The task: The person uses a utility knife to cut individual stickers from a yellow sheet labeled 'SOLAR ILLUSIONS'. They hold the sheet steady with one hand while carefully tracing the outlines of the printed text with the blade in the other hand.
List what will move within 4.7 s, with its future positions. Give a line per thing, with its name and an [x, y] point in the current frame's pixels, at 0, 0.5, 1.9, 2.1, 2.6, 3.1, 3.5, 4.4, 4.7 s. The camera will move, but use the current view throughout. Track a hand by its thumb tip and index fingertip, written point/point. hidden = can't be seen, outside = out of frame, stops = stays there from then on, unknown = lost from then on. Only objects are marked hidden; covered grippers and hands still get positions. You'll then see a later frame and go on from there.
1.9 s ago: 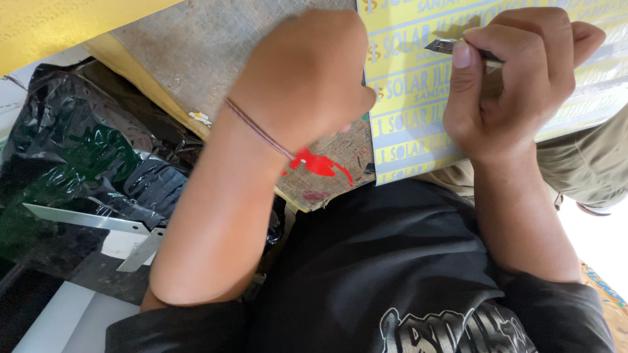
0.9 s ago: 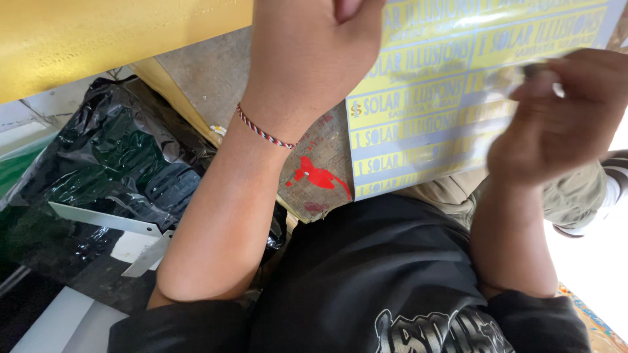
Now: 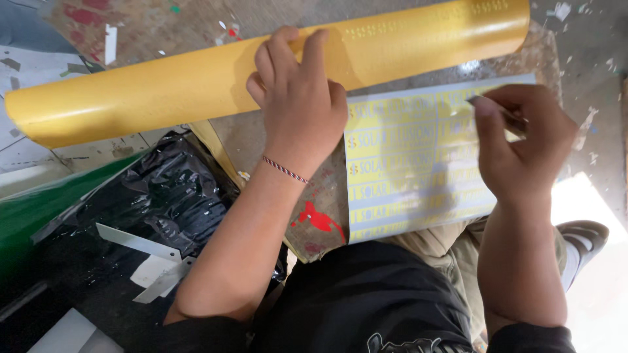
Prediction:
utility knife: [502, 115] [386, 24] [385, 25] [384, 25] [384, 24] [384, 26] stops
gold vinyl roll: [270, 75] [245, 65] [241, 62] [241, 63] [240, 61] [240, 62] stops
left hand: [327, 87]/[323, 32] [336, 91]/[328, 34] [340, 90]/[328, 37] stops
right hand: [484, 102]/[490, 105] [351, 15]/[373, 12] [351, 20]/[378, 15] [351, 21]/[377, 16] [355, 22]/[377, 15] [355, 24]/[379, 22] [353, 25]/[376, 18] [352, 27]/[377, 20] [352, 30]/[378, 25]

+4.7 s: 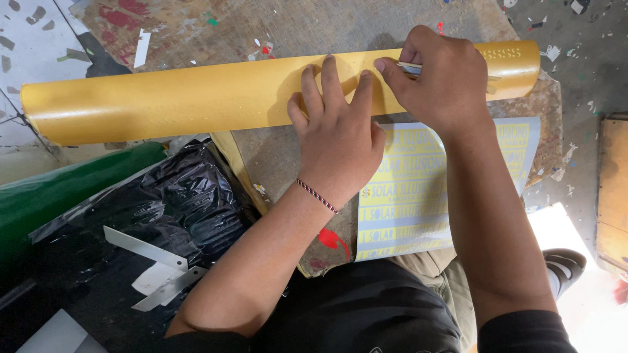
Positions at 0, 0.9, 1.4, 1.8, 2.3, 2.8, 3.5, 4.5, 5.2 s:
utility knife: [415, 70] [445, 207] [431, 220] [423, 224] [420, 225] [418, 223] [416, 222] stops
yellow lettered sticker sheet: [442, 187] [442, 187] [465, 193] [461, 192] [460, 191] [456, 190] stops
gold vinyl roll: [280, 92] [221, 137] stops
left hand: [371, 125]/[363, 75] [396, 140]/[377, 139] [374, 180]/[368, 161] [373, 179]/[367, 165] [363, 199]/[356, 200] [370, 195]/[370, 177] [372, 197]/[370, 176] [372, 199]/[370, 177] [379, 202]/[370, 176]
right hand: [385, 66]/[411, 64] [409, 199]/[430, 200] [399, 214]/[414, 218] [396, 219]/[412, 219] [395, 216]/[413, 219] [394, 215]/[412, 218] stops

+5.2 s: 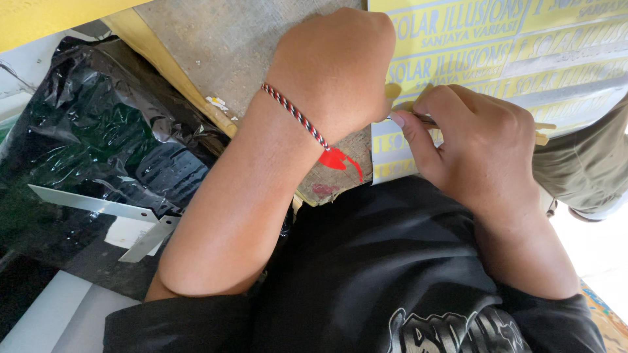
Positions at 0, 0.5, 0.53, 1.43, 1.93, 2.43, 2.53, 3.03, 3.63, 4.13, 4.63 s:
utility knife: [432, 121] [433, 120] [433, 120] [465, 118] [464, 116] [483, 118] [519, 97] outside outside outside outside
yellow lettered sticker sheet: [500, 67] [502, 67] [502, 67] [509, 65] [509, 68] [522, 22] stops
gold vinyl roll: [54, 16] [54, 16] [54, 16] [54, 16] [54, 16] [54, 16] [54, 16] outside outside outside outside
left hand: [380, 98]/[367, 58] [385, 85]/[376, 59] [383, 84]/[375, 61] [351, 101]/[350, 99] [379, 97]/[377, 71] outside outside outside outside outside outside
right hand: [396, 114]/[427, 117] [397, 114]/[425, 117] [397, 115]/[425, 118] [424, 112]/[446, 114] [423, 111]/[449, 112] [442, 116]/[459, 110] [475, 90]/[492, 80] outside outside outside outside

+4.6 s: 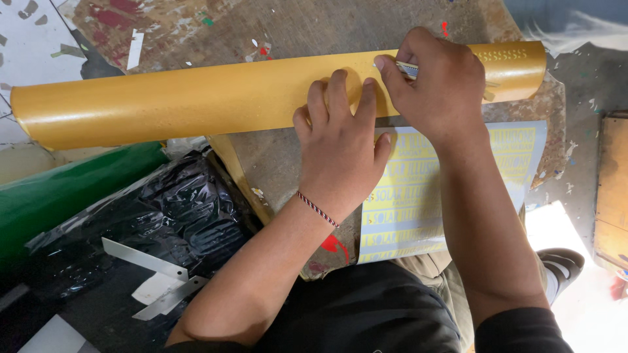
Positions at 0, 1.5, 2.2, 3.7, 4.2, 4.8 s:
utility knife: [411, 71] [413, 72] [453, 216] [407, 228] [406, 226] [451, 232]
yellow lettered sticker sheet: [438, 190] [438, 190] [438, 190] [458, 199] [459, 197] [466, 204]
gold vinyl roll: [278, 94] [277, 96] [334, 142] stops
left hand: [385, 141]/[366, 83] [387, 142]/[367, 87] [388, 172]/[365, 171] [365, 205]/[362, 187] [368, 198]/[368, 185] [369, 212]/[360, 208]
right hand: [386, 64]/[405, 66] [384, 65]/[409, 68] [424, 206]/[436, 202] [389, 228]/[402, 228] [389, 225]/[402, 224] [434, 222]/[444, 228]

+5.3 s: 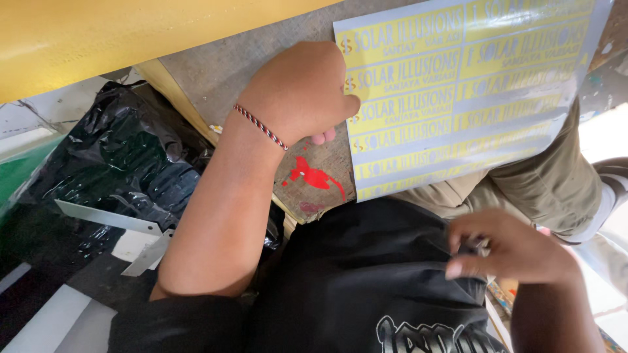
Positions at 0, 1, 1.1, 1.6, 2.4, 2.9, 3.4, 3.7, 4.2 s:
utility knife: [477, 243] [450, 202] [443, 206] [443, 209] [442, 205] [444, 210] [442, 207] [444, 208] [439, 213]
yellow lettered sticker sheet: [459, 93] [484, 97] [480, 99] [470, 116] stops
left hand: [345, 103]/[329, 114] [359, 103]/[337, 120] [358, 104]/[338, 119] [356, 102]/[341, 112] stops
right hand: [442, 265]/[454, 247] [423, 189]/[439, 143] [420, 192]/[432, 145] [423, 194]/[421, 158] [423, 190]/[421, 156] [425, 191]/[423, 161] [424, 188]/[421, 159] [424, 188]/[420, 161] [422, 194]/[418, 164]

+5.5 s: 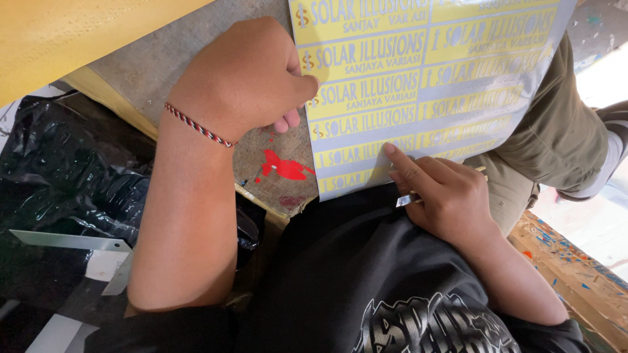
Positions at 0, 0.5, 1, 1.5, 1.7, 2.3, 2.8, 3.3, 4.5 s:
utility knife: [412, 198] [408, 197] [410, 197] [409, 197] [409, 200] [541, 133] [583, 81] outside outside
yellow lettered sticker sheet: [420, 86] [417, 87] [418, 87] [418, 86] [413, 83] [422, 75] [411, 72] stops
gold vinyl roll: [78, 29] [78, 29] [78, 29] [78, 29] [78, 29] [78, 29] [78, 29] outside outside
left hand: [305, 84]/[294, 103] [304, 85]/[294, 102] [305, 85]/[293, 101] [305, 84]/[294, 101] [308, 84]/[293, 99] [294, 87]/[286, 104] outside/[265, 22] [282, 1]/outside outside
right hand: [395, 176]/[389, 144] [397, 175]/[387, 144] [396, 174]/[387, 144] [408, 181]/[384, 138] [412, 188]/[389, 146] [529, 109]/[525, 106] [566, 66]/[568, 52] outside outside

